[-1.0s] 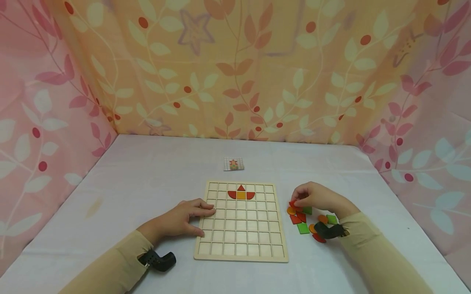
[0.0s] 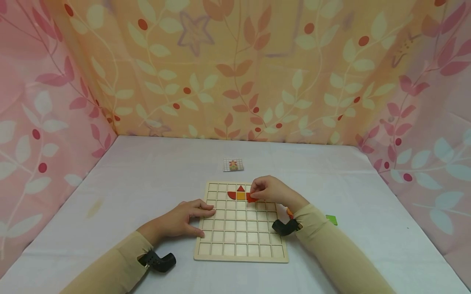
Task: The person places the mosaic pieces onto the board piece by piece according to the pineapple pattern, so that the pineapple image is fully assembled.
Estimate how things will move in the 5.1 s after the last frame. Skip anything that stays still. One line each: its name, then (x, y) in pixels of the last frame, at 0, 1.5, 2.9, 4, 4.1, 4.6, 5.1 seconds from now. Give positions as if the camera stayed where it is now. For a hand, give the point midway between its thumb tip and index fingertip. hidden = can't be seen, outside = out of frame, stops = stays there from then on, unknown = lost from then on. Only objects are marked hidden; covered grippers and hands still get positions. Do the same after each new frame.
red quarter-circle mosaic piece: (252, 198) (231, 205) stops
orange circle mosaic piece: (298, 208) (298, 208) (298, 208) (298, 208) (298, 207) (298, 207) (280, 199)
right hand: (249, 197) (230, 204) (259, 192) (296, 210) (296, 210) (296, 210) (278, 199)

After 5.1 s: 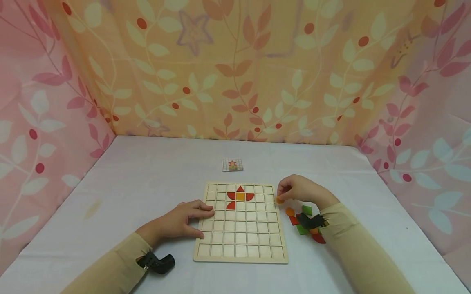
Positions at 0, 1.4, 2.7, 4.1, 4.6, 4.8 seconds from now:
orange circle mosaic piece: (280, 199) (241, 205) stops
right hand: (278, 200) (240, 204) (260, 197) (304, 222) (308, 222) (309, 222)

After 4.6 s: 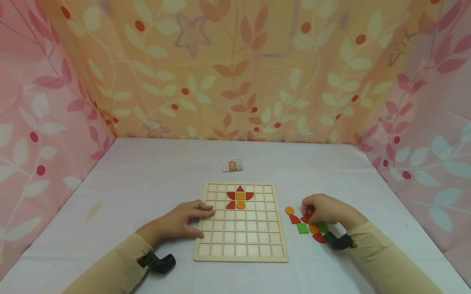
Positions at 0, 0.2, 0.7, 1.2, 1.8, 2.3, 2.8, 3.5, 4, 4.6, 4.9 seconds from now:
red quarter-circle mosaic piece: (305, 219) (305, 219) (304, 219) (297, 209) (275, 199) (257, 201) (252, 204) stops
right hand: (307, 221) (308, 221) (307, 222) (299, 212) (277, 201) (257, 203) (248, 205) (249, 206) (250, 206) (264, 201) (278, 201)

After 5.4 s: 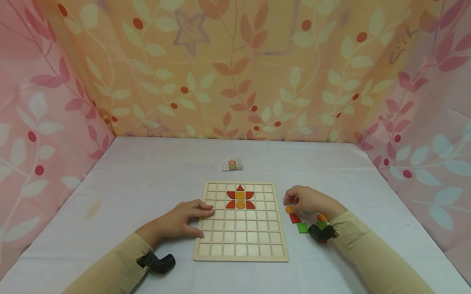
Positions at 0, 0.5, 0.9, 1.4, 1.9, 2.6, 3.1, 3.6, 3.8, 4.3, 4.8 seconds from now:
orange circle mosaic piece: (289, 210) (290, 208) (289, 208) (270, 202) (242, 210) (232, 213) stops
right hand: (288, 211) (289, 211) (289, 211) (268, 203) (241, 208) (230, 211) (230, 214) (230, 214) (235, 209) (262, 197) (287, 201)

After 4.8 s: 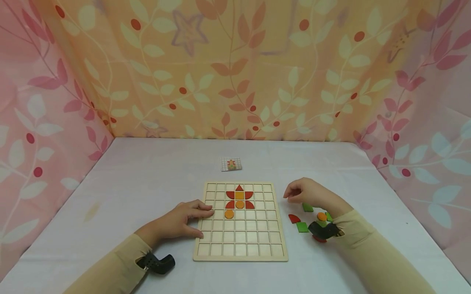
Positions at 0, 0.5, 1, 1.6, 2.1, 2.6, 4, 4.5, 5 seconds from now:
green square mosaic piece: (302, 227) (302, 227) (302, 227) (302, 227) (287, 212) (264, 201) (240, 215) stops
right hand: (286, 201) (301, 213) (303, 226) (304, 228) (288, 211) (264, 200) (241, 213) (243, 213) (258, 202)

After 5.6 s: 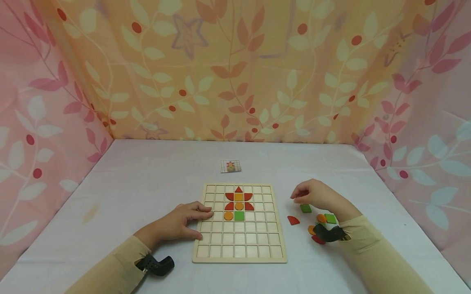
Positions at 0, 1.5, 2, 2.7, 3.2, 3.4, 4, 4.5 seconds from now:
orange circle mosaic piece: (322, 218) (323, 218) (307, 211) (270, 208) (253, 211) (251, 213) stops
right hand: (292, 202) (322, 220) (305, 210) (268, 207) (252, 209) (250, 212) stops

